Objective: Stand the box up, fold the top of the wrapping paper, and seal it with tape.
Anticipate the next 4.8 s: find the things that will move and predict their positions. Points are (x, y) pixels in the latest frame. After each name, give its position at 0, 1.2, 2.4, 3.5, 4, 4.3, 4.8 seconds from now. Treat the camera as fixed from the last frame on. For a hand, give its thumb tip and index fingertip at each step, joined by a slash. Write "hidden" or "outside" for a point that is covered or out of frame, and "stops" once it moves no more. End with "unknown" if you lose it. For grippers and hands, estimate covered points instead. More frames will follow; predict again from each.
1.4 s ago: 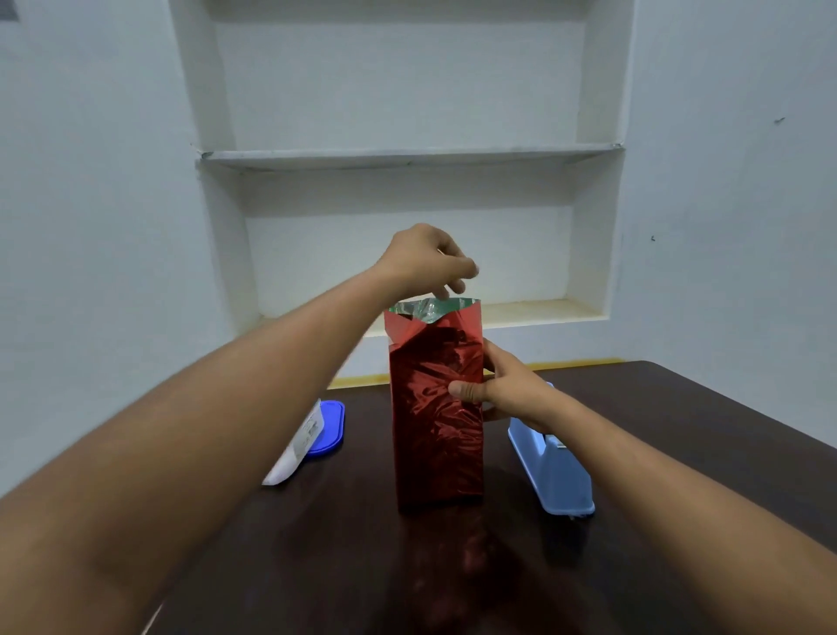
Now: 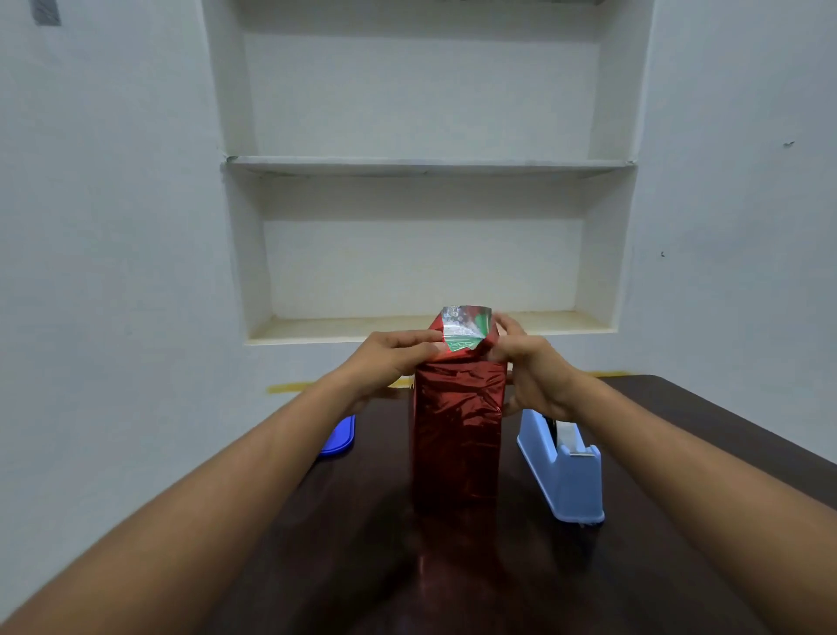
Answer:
left hand: (446, 344)/(448, 337) (457, 358)/(453, 341) (453, 363)/(446, 343) stops
right hand: (487, 364)/(478, 316) (459, 351)/(443, 344) (578, 443)/(578, 437) (574, 402)/(573, 409) (454, 325)/(469, 322) (454, 338)/(466, 338) (437, 348)/(465, 335)

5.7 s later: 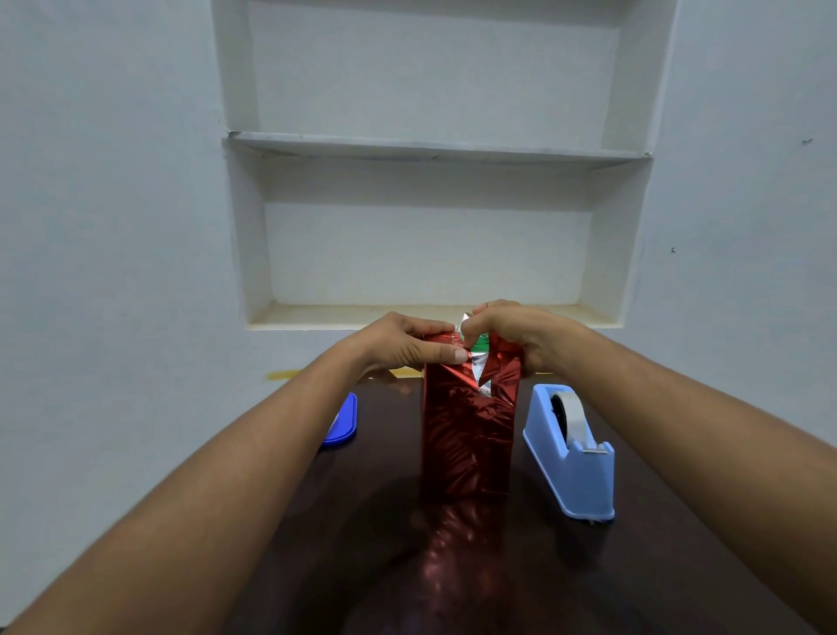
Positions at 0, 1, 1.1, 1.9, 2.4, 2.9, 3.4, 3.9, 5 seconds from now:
left hand: (464, 357)/(458, 332) (482, 313)/(488, 309) (480, 309)/(488, 307) (487, 348)/(482, 329) (492, 363)/(477, 332) (493, 362)/(477, 332) (489, 361)/(478, 333) (486, 356)/(482, 331) (486, 358)/(475, 329)
right hand: (464, 350)/(460, 338) (495, 328)/(500, 320) (496, 327)/(496, 327) (491, 348)/(472, 329) (601, 417)/(615, 430) (582, 432)/(582, 430) (591, 457)/(595, 454) (594, 460)/(605, 467) (512, 325)/(513, 324)

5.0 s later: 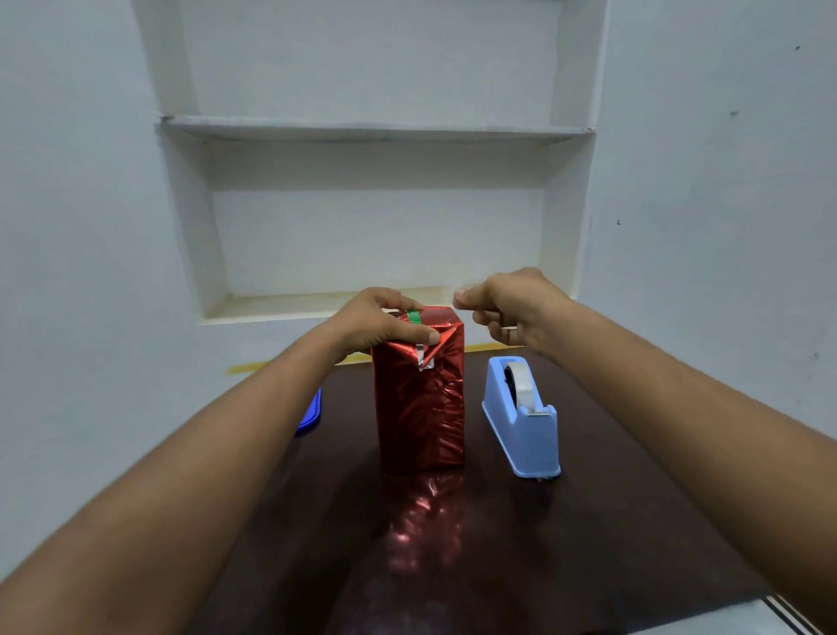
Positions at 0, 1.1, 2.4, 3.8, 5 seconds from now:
left hand: (436, 335)/(426, 308) (441, 337)/(427, 314) (440, 339)/(429, 317) (427, 307)/(427, 304) (416, 322)/(407, 319)
right hand: (457, 301)/(459, 300) (421, 318)/(432, 309) (425, 318)/(423, 319) (434, 285)/(417, 304) (435, 326)/(414, 298)

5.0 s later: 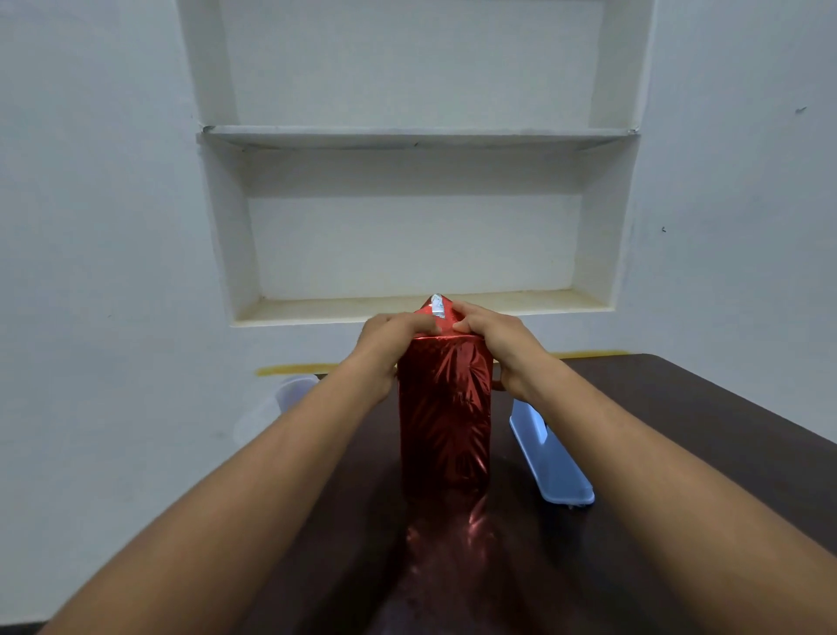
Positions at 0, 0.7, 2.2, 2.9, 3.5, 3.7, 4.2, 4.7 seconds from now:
light blue tape dispenser: (549, 457) (549, 457) (548, 439) (555, 442) stops
strip of clear tape: hidden hidden hidden hidden hidden hidden (571, 458) (528, 365)
right hand: (460, 336)/(438, 307) (456, 332)/(472, 292) (552, 408)/(551, 408) (556, 436)/(562, 427) (555, 449)/(566, 440) (557, 452)/(567, 440) (575, 455)/(566, 465) (525, 356)/(530, 340)

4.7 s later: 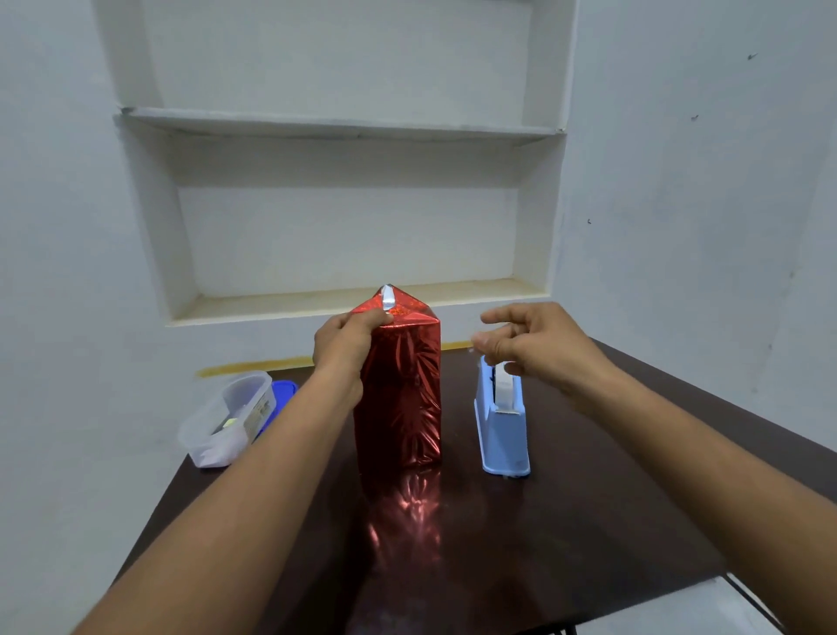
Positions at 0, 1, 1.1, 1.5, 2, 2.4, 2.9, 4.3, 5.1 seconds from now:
strip of clear tape: (475, 346) (396, 303) (395, 303) (388, 306) (389, 301) (398, 290) (393, 307) hidden hidden
left hand: (395, 315)/(378, 317) (390, 314)/(372, 313) (390, 313)/(371, 312) (391, 314)/(372, 312) (392, 315)/(373, 314) (396, 318)/(375, 317) (399, 300)/(384, 312) (356, 301)/(350, 314) (407, 305)/(398, 274)
right hand: (471, 338)/(476, 323) (386, 297)/(386, 296) (386, 299)/(385, 297) (382, 310)/(382, 308) (378, 315)/(379, 304) (386, 314)/(392, 292) (389, 316)/(400, 291) (357, 316)/(372, 321) (416, 340)/(405, 341)

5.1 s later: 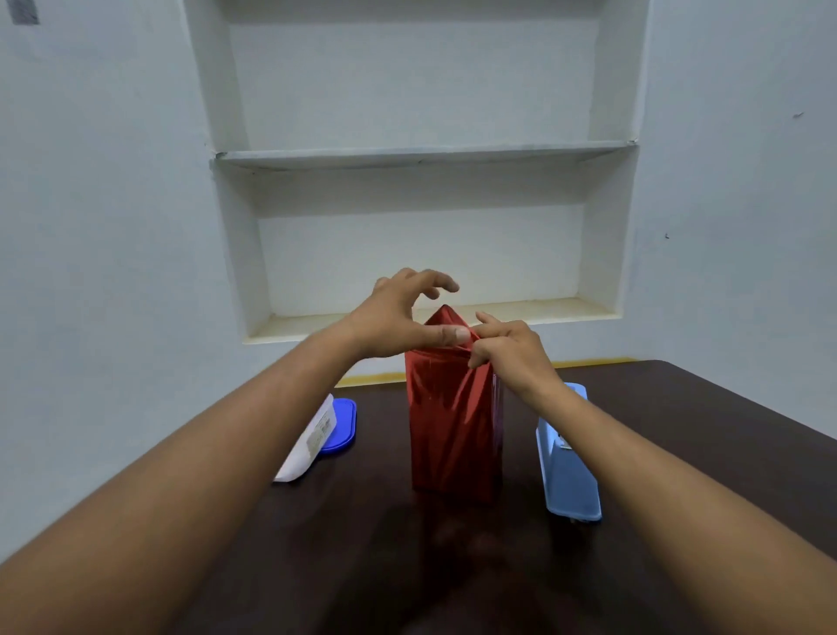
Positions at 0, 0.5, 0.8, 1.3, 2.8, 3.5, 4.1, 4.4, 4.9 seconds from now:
light blue tape dispenser: (568, 462) (568, 462) (568, 462) (568, 462) (568, 462) (568, 462) (567, 452) (568, 456) (551, 458)
left hand: (464, 331)/(456, 299) (468, 313)/(464, 320) (468, 312)/(461, 314) (463, 318)/(459, 320) (438, 343)/(435, 338) (436, 347)/(432, 335) stops
right hand: (474, 367)/(462, 367) (477, 347)/(489, 359) (473, 335)/(487, 354) (472, 334)/(453, 325) (463, 346)/(455, 322) (543, 379)/(566, 370) (561, 422)/(567, 431) (565, 434)/(577, 422) (546, 430)/(557, 423)

